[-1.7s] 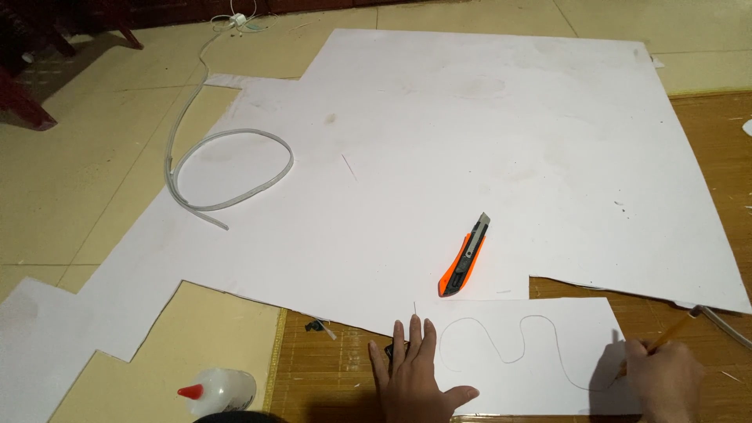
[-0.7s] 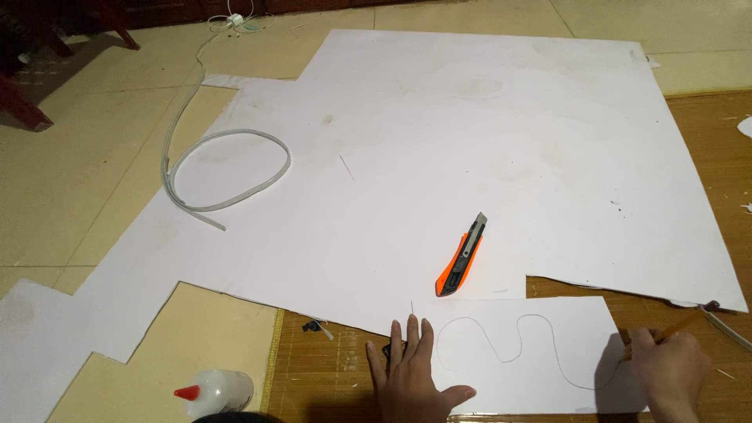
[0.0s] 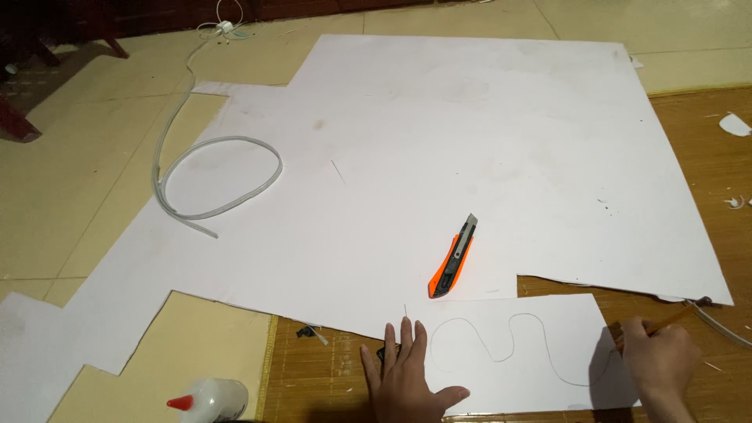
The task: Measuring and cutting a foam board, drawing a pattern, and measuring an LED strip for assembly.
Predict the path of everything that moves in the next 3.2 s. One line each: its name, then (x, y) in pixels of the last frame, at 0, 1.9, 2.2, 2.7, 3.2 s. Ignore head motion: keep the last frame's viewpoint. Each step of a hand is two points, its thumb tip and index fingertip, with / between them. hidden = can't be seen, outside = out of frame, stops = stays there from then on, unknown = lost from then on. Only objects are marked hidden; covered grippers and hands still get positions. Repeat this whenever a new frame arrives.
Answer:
orange pencil: (656, 328) hidden outside stops
small white foam board with wavy line: (521, 354) (521, 357) (515, 352) (501, 366) (547, 354)
left hand: (463, 395)/(418, 327) (409, 357)/(396, 352) (417, 367)/(402, 361) (405, 390)/(395, 392) (444, 372)/(441, 364)

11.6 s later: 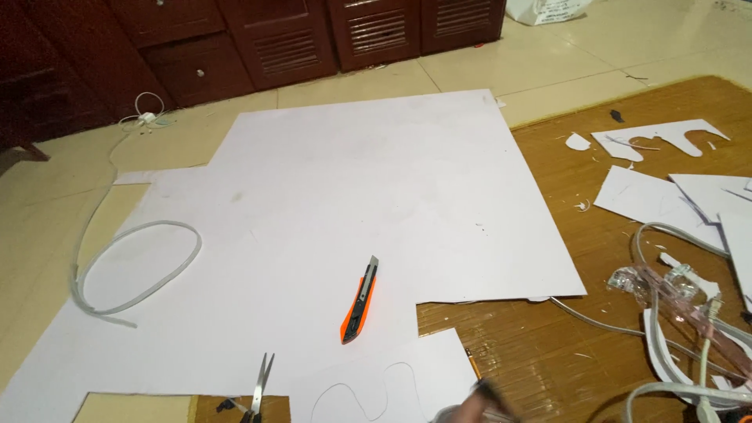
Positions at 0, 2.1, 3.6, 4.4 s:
long white LED strip: hidden (451, 391) (435, 395) (407, 388)

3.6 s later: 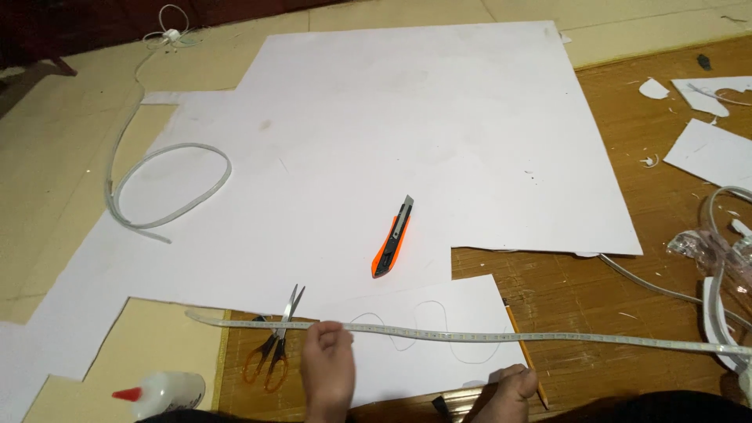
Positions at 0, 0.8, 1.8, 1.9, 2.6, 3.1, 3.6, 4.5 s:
long white LED strip: (470, 337) (441, 328) stops
orange and black tape measure: hidden (449, 386) (447, 389) (458, 382) (450, 380) (448, 370) (454, 364) (499, 308)
left hand: (346, 337)/(343, 331) (434, 398)/(435, 364) (419, 396)/(417, 336) (393, 357)/(408, 350) (403, 362)/(404, 369) (408, 359)/(408, 362) (404, 353)/(410, 362) (355, 297)/(348, 303)
right hand: (543, 379)/(495, 382) (505, 359)/(490, 351) (466, 410)/(469, 364) (460, 409)/(461, 354) (462, 408)/(453, 360) (464, 406)/(453, 351) (450, 405)/(455, 347) (519, 346)/(500, 292)

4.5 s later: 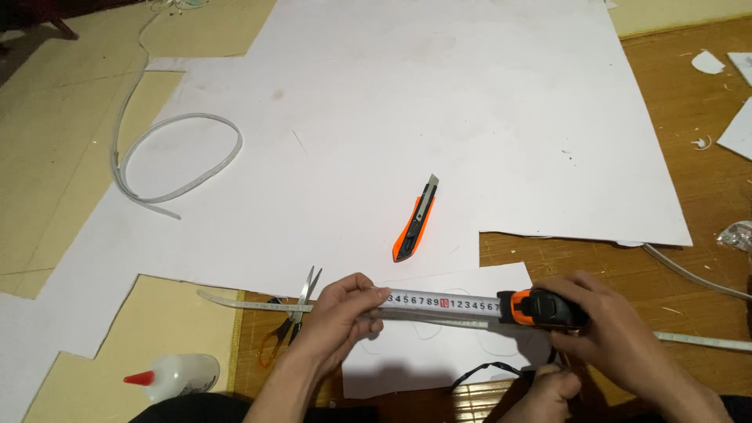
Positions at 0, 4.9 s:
orange and black tape measure: (541, 308) (609, 280)
right hand: (557, 348)/(538, 288) (616, 272)/(597, 272)

